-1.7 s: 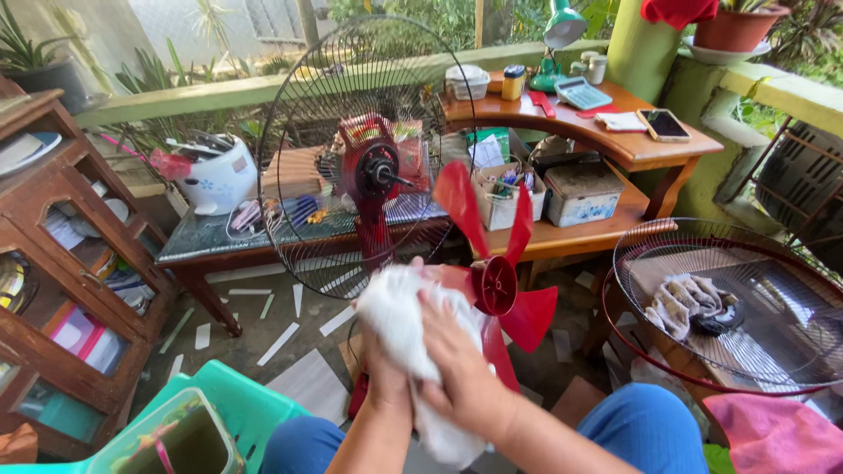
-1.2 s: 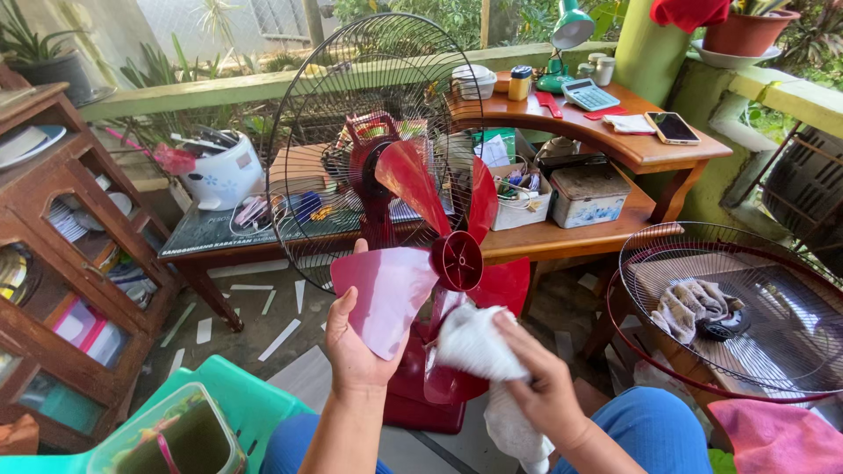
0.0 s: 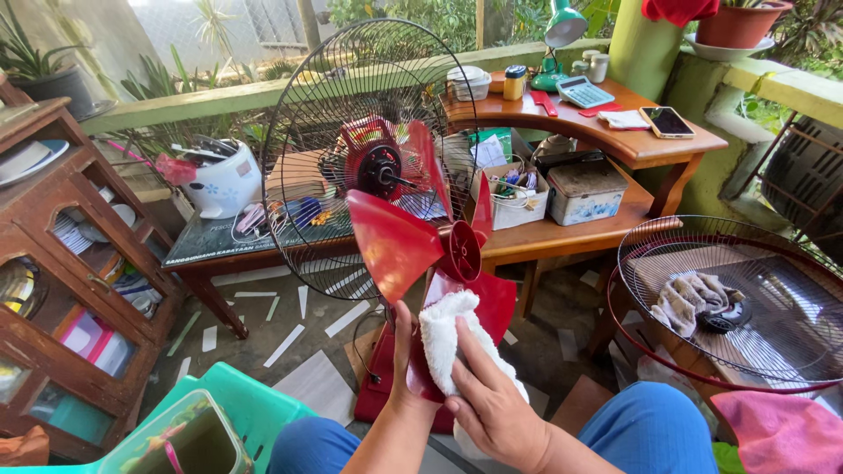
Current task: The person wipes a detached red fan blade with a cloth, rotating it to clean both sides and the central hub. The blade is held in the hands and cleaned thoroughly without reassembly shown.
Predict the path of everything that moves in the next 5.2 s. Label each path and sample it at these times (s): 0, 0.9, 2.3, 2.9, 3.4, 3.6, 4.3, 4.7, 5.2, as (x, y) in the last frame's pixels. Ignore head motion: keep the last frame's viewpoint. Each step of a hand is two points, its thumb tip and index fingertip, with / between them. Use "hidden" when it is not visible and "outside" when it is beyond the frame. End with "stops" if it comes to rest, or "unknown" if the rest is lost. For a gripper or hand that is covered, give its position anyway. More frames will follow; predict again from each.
red five-blade fan propeller: (458, 250) (478, 242) (461, 238) (440, 243) (463, 252) (479, 266) (471, 261) (485, 268) (481, 266)
white cloth: (457, 353) (461, 373) (429, 368) (427, 389) (530, 339) (530, 374) (490, 374) (473, 356) (463, 357)
left hand: (396, 306)/(461, 299) (394, 311)/(445, 289) (382, 314)/(416, 290) (380, 320)/(435, 287) (381, 322)/(440, 276) (386, 300)/(445, 280) (449, 331)/(468, 299) (416, 318)/(460, 302) (422, 320)/(453, 299)
right hand: (446, 405)/(443, 357) (449, 320)/(446, 282) (424, 369)/(415, 319) (455, 417)/(420, 389) (529, 296)/(525, 262) (503, 329)/(509, 304) (493, 328)/(498, 301) (465, 348)/(453, 308) (451, 346)/(444, 306)

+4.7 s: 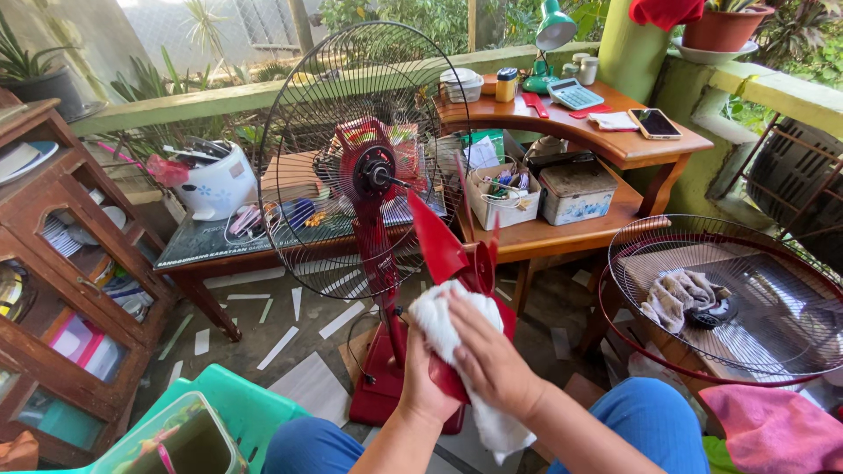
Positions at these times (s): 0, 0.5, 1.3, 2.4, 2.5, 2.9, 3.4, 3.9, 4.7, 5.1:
red five-blade fan propeller: (478, 270) (475, 268) (488, 278) (479, 275) (472, 275) (473, 269) (486, 280) (460, 299) (486, 297) (492, 296)
white cloth: (468, 355) (457, 357) (457, 375) (448, 382) (444, 393) (538, 365) (510, 387) (466, 385) (458, 387) (456, 377)
left hand: (411, 320)/(454, 303) (416, 321)/(447, 300) (394, 326)/(457, 307) (397, 313)/(444, 290) (401, 323)/(441, 288) (385, 331)/(435, 283) (397, 308)/(436, 293) (432, 348)/(464, 336) (417, 355)/(440, 338) (402, 340)/(454, 328)
right hand: (460, 348)/(447, 309) (445, 346)/(438, 307) (443, 348)/(441, 317) (452, 404)/(439, 368) (456, 428)/(441, 394) (540, 333)/(540, 315) (506, 336)/(509, 316) (465, 361)/(472, 334) (440, 407)/(431, 368) (441, 371)/(432, 330)

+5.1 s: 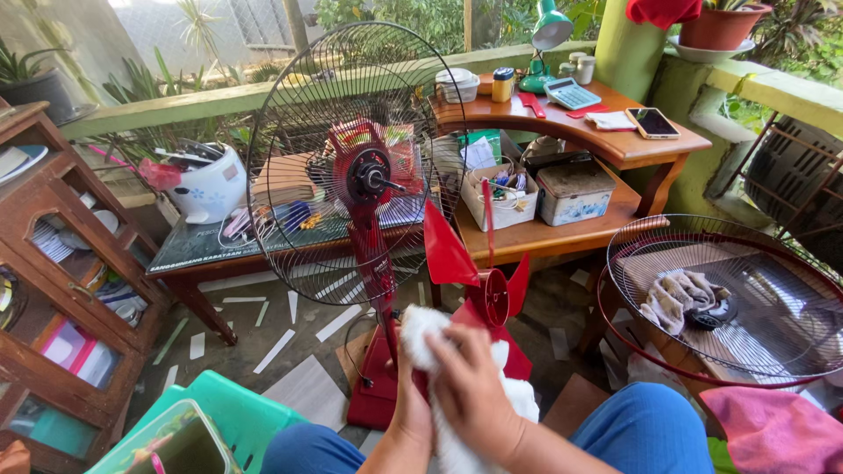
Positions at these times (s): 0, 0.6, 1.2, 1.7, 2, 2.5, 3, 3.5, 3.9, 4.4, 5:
red five-blade fan propeller: (490, 298) (488, 294) (460, 292) (470, 295) (478, 296) (484, 284) (470, 286) (473, 283) (469, 286) (478, 295) (473, 293)
white cloth: (454, 382) (451, 402) (467, 379) (461, 417) (516, 410) (487, 404) (467, 391) (476, 398) (474, 397) stops
left hand: (399, 343)/(452, 329) (379, 341)/(439, 320) (419, 359)/(459, 333) (372, 330)/(415, 308) (373, 316)/(420, 295) (409, 329)/(456, 310) (412, 341)/(448, 330) (419, 344)/(450, 316) (427, 355)/(454, 314) (414, 348)/(447, 311) (386, 336)/(442, 313)
right hand: (439, 375)/(429, 334) (432, 417)/(417, 376) (461, 325)/(460, 291) (477, 423)/(454, 389) (505, 379)/(499, 350) (489, 356)/(490, 328) (452, 407)/(436, 369) (450, 316)/(449, 281) (454, 324)/(449, 289) (453, 338)/(460, 297) (445, 345)/(423, 309)

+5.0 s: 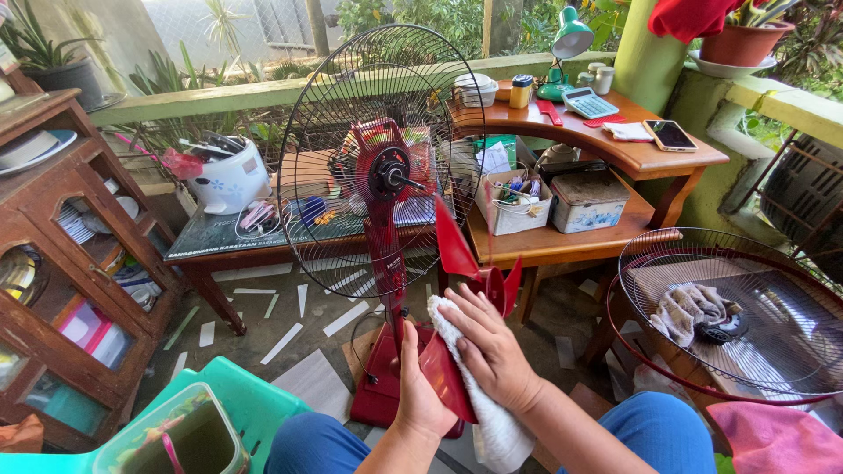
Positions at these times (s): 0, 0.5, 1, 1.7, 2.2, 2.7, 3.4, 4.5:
red five-blade fan propeller: (487, 292) (493, 295) (498, 299) (484, 294) (483, 292) (481, 273) (526, 234) (425, 278)
white cloth: (481, 388) (482, 381) (480, 376) (456, 381) (455, 381) (475, 388) (553, 359) (497, 377)
left hand: (400, 329)/(455, 310) (409, 330)/(470, 318) (409, 335)/(470, 323) (412, 327)/(463, 322) (431, 340)/(450, 311) (418, 357)/(440, 287) (448, 326)/(453, 300) (465, 329)/(473, 307)
right hand: (458, 342)/(439, 305) (459, 320)/(446, 281) (455, 315)/(445, 277) (444, 361)/(448, 313) (447, 368)/(450, 317) (467, 362)/(471, 332) (534, 324)/(547, 287) (492, 357)/(490, 312)

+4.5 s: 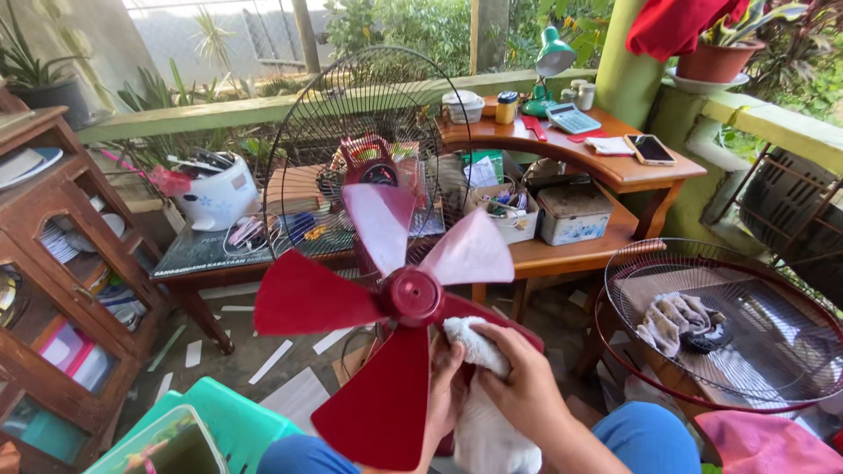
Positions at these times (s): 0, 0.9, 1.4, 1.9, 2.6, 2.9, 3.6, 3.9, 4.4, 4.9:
red five-blade fan propeller: (412, 296) (461, 306) (454, 310) (436, 301) (470, 294) (445, 293) (453, 301) (469, 309) (466, 306) (470, 318)
white cloth: (485, 395) (499, 384) (507, 387) (515, 407) (562, 369) (585, 336) (459, 407) (465, 398) (457, 407) (450, 421)
left hand: (452, 347)/(460, 324) (438, 355)/(480, 344) (436, 357)/(482, 345) (427, 348)/(481, 339) (430, 353)/(485, 339) (425, 364)/(470, 338) (406, 357)/(458, 341) (403, 347)/(459, 339) (383, 364)/(445, 342) (405, 373)/(444, 347)
right hand: (480, 375)/(477, 329) (490, 367)/(508, 317) (491, 353)/(515, 311) (503, 349)/(499, 336) (567, 314)/(562, 310) (607, 299)/(606, 287) (462, 390)/(446, 357) (452, 423)/(429, 386) (441, 445)/(420, 405) (432, 462)/(415, 433)

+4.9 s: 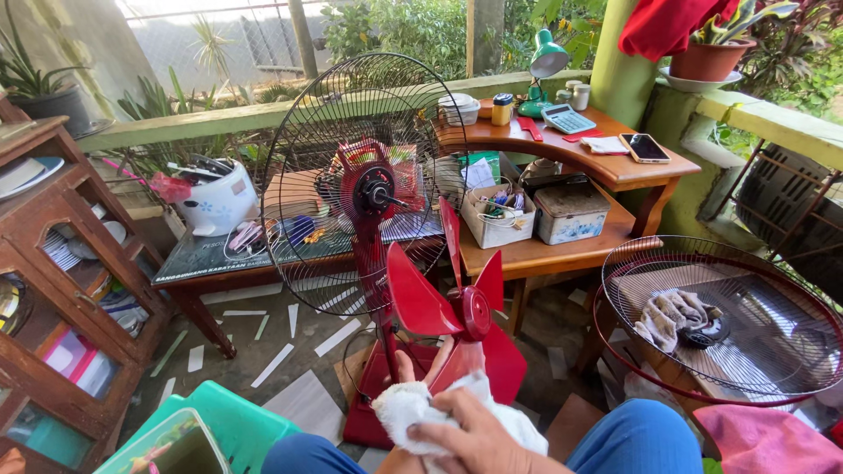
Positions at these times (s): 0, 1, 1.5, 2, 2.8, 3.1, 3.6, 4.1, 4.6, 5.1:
red five-blade fan propeller: (469, 313) (501, 322) (469, 340) (441, 313) (437, 287) (428, 278) (417, 277) (422, 276) (445, 276) (486, 284)
white cloth: (450, 415) (552, 384) (549, 384) (475, 378) (486, 385) (459, 396) (452, 418) (453, 416) (522, 386) (564, 383)
left hand: (405, 368)/(444, 343) (398, 332)/(472, 339) (451, 389)/(475, 352) (443, 367)/(470, 355) (429, 337)/(466, 327) (397, 326)/(435, 293) (388, 317)/(425, 290) (410, 318)/(437, 288) (411, 315)/(434, 289) (414, 332)/(475, 329)
right hand: (432, 455)/(416, 427) (546, 369)/(538, 344) (539, 359)/(535, 329) (477, 370)/(497, 300) (468, 364)/(464, 324) (444, 411)/(430, 368) (449, 435)/(434, 398) (452, 443)/(439, 405) (510, 368)/(501, 326) (554, 358)/(540, 318)

